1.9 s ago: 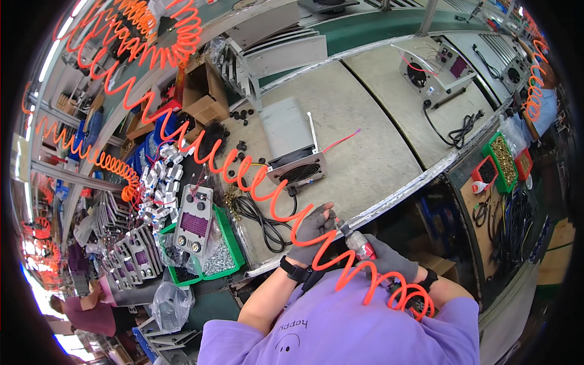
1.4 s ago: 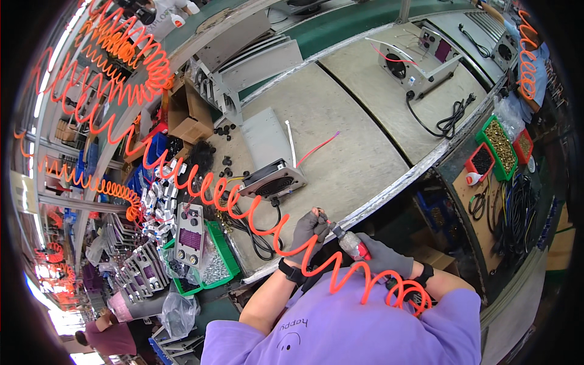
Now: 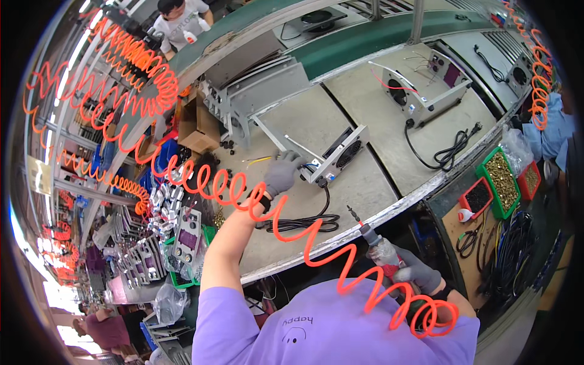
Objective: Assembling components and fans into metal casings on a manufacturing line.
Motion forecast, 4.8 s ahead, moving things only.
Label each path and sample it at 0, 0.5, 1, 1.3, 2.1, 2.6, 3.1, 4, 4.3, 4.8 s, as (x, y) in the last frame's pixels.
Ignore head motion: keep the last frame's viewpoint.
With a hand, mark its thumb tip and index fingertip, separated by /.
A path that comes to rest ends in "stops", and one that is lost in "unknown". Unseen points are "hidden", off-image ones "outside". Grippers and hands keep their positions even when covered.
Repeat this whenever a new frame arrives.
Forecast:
red pneumatic screwdriver: (385, 255) (397, 255) hidden hidden (283, 277) (294, 281) (310, 284) (318, 283) (313, 278) (282, 266)
metal casing with fan and power cord: (310, 157) (307, 176) (299, 188) stops
purple and grey control panel: (188, 235) (188, 235) (188, 235) (192, 235) (190, 237) (190, 237) (196, 233) (238, 205) (245, 198) (242, 192)
left hand: (301, 169)/(305, 160) (322, 187)/(312, 174) (250, 250)/(249, 243) (181, 253)/(178, 250) (234, 255)/(234, 249) (242, 229)/(241, 222) (183, 234)/(181, 232) (236, 214)/(235, 210) (246, 221)/(243, 216) (241, 199)/(238, 195)
right hand: (402, 280)/(373, 252) (413, 277)/(388, 254) unknown

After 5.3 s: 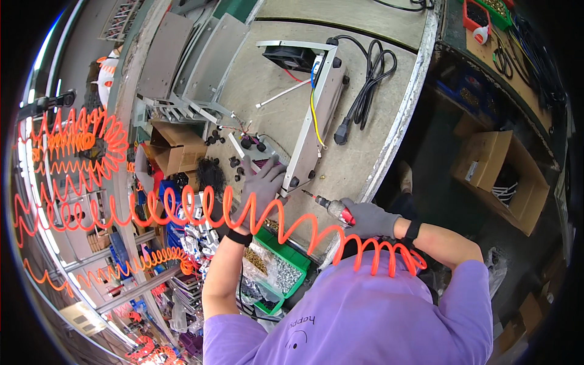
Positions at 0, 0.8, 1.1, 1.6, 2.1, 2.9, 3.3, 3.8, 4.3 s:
red pneumatic screwdriver: (340, 212) (339, 211) (342, 211) (340, 209) (339, 204) (389, 216) (453, 214) (542, 165) (540, 170)
left hand: (287, 195)/(284, 175) (290, 197)/(294, 183) (290, 196)/(295, 184) (292, 197)/(296, 183) (290, 196)/(294, 183) (337, 200)/(341, 185) (308, 207)/(308, 195) (446, 84)/(446, 77) (468, 26)/(465, 17)
right hand: (347, 233)/(346, 208) (346, 234)/(345, 204) (345, 233)/(345, 205) (342, 229)/(343, 202) (344, 222)/(343, 197) (385, 239)/(387, 212) (448, 226)/(445, 212) (552, 180)/(527, 158) (544, 188)/(533, 167)

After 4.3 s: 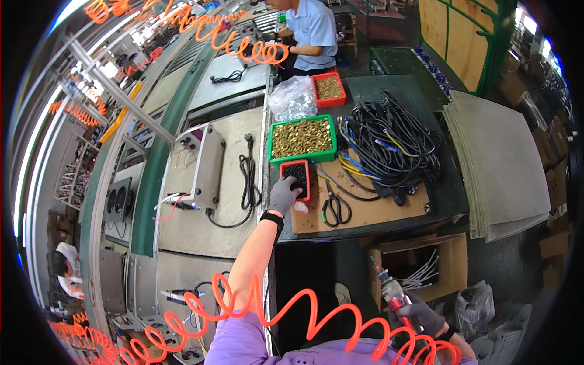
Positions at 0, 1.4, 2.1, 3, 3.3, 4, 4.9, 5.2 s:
red pneumatic screwdriver: (395, 297) (321, 319) outside outside outside outside outside outside
left hand: (297, 189)/(293, 180) (254, 288)/(261, 283) outside/(235, 364) outside/(215, 364) outside outside outside outside
right hand: (400, 314)/(388, 297) (326, 339)/(317, 307) outside outside outside outside outside outside

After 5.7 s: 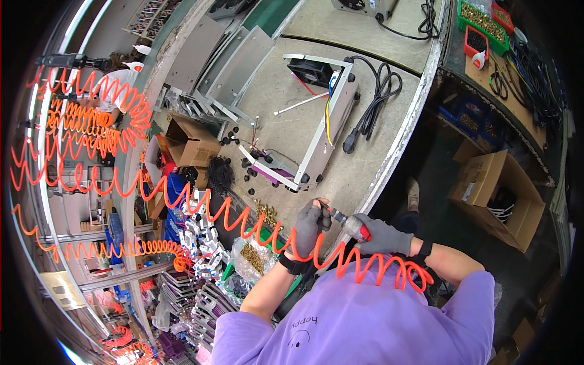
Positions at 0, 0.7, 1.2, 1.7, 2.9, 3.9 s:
red pneumatic screwdriver: (358, 228) (382, 224) (382, 220) (383, 217) (383, 207) (282, 206)
metal casing with fan and power cord: (325, 119) (341, 130) (343, 126) (344, 123) (338, 125) (313, 123)
purple and grey control panel: (268, 171) (288, 194) (290, 193) (293, 190) (288, 193) (260, 168)
left hand: (316, 203)/(325, 203) (333, 210)/(332, 198) (343, 215)/(329, 206) (345, 215)/(334, 206) (339, 213)/(332, 204) (255, 259)/(257, 250)
right hand: (358, 248)/(354, 218) (386, 240)/(382, 215) (388, 234)/(383, 209) (391, 231)/(384, 207) (394, 220)/(384, 199) (319, 166)/(310, 158)

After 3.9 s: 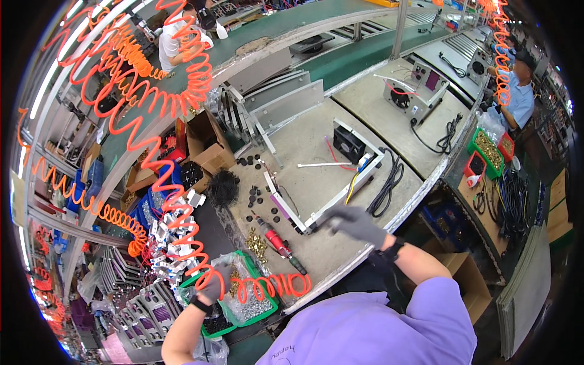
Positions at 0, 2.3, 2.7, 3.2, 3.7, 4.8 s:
metal casing with fan and power cord: (342, 187) (352, 131) (354, 133) stops
purple and grey control panel: (281, 203) (320, 101) stops
bare L-shaped metal chassis: hidden (256, 78) (257, 88) (288, 173) (310, 228) (307, 229)
bare L-shaped metal chassis: (285, 108) (285, 108) (285, 108) (285, 108) (280, 117) (352, 192)
left hand: (224, 279)/(229, 272) (239, 104)/(228, 105) (250, 100)/(249, 102) (272, 231)/(279, 240) (307, 285)/(319, 279) (359, 252)/(346, 240)
right hand: (334, 222)/(327, 213) (409, 155)/(402, 148) (405, 153)/(398, 147) (409, 153)/(395, 130) (265, 170)/(268, 153) (391, 234)/(388, 235)

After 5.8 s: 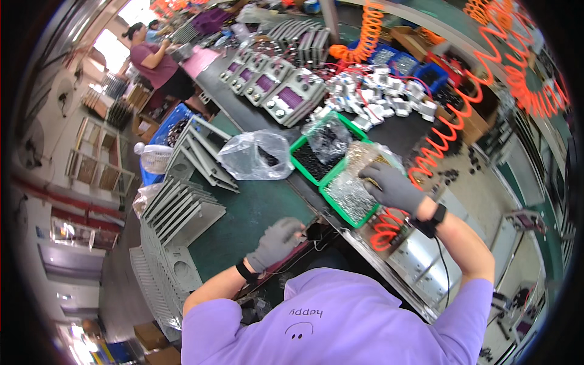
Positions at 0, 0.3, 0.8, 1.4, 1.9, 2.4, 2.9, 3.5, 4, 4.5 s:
bare L-shaped metal chassis: (443, 278) (443, 278) (443, 278) (443, 278) (443, 278) (443, 278) (443, 278) (443, 278) (476, 278) (472, 274)
handful of black plastic rings: hidden hidden hidden (336, 135) (407, 155) (459, 210) (466, 254) (419, 285) (413, 288) (413, 284)
handful of black fuse holders: hidden hidden hidden hidden hidden hidden (297, 239) (395, 305) hidden hidden
left hand: (299, 237)/(300, 227) (260, 168)/(261, 163) (279, 170)/(275, 164) (279, 161)/(273, 156) (263, 161)/(259, 155) (254, 149)/(255, 147) (285, 227)/(300, 222) (402, 292)/(403, 293) (405, 293)/(405, 296) (400, 287)/(404, 289)
right hand: (367, 186)/(363, 177) (331, 150)/(327, 146) (324, 153)/(323, 149) (333, 135)/(333, 129) (413, 148)/(401, 148) (467, 210)/(458, 202) (472, 254)/(463, 253) (420, 287)/(416, 281) (415, 290)/(410, 286) (416, 287)/(409, 284)

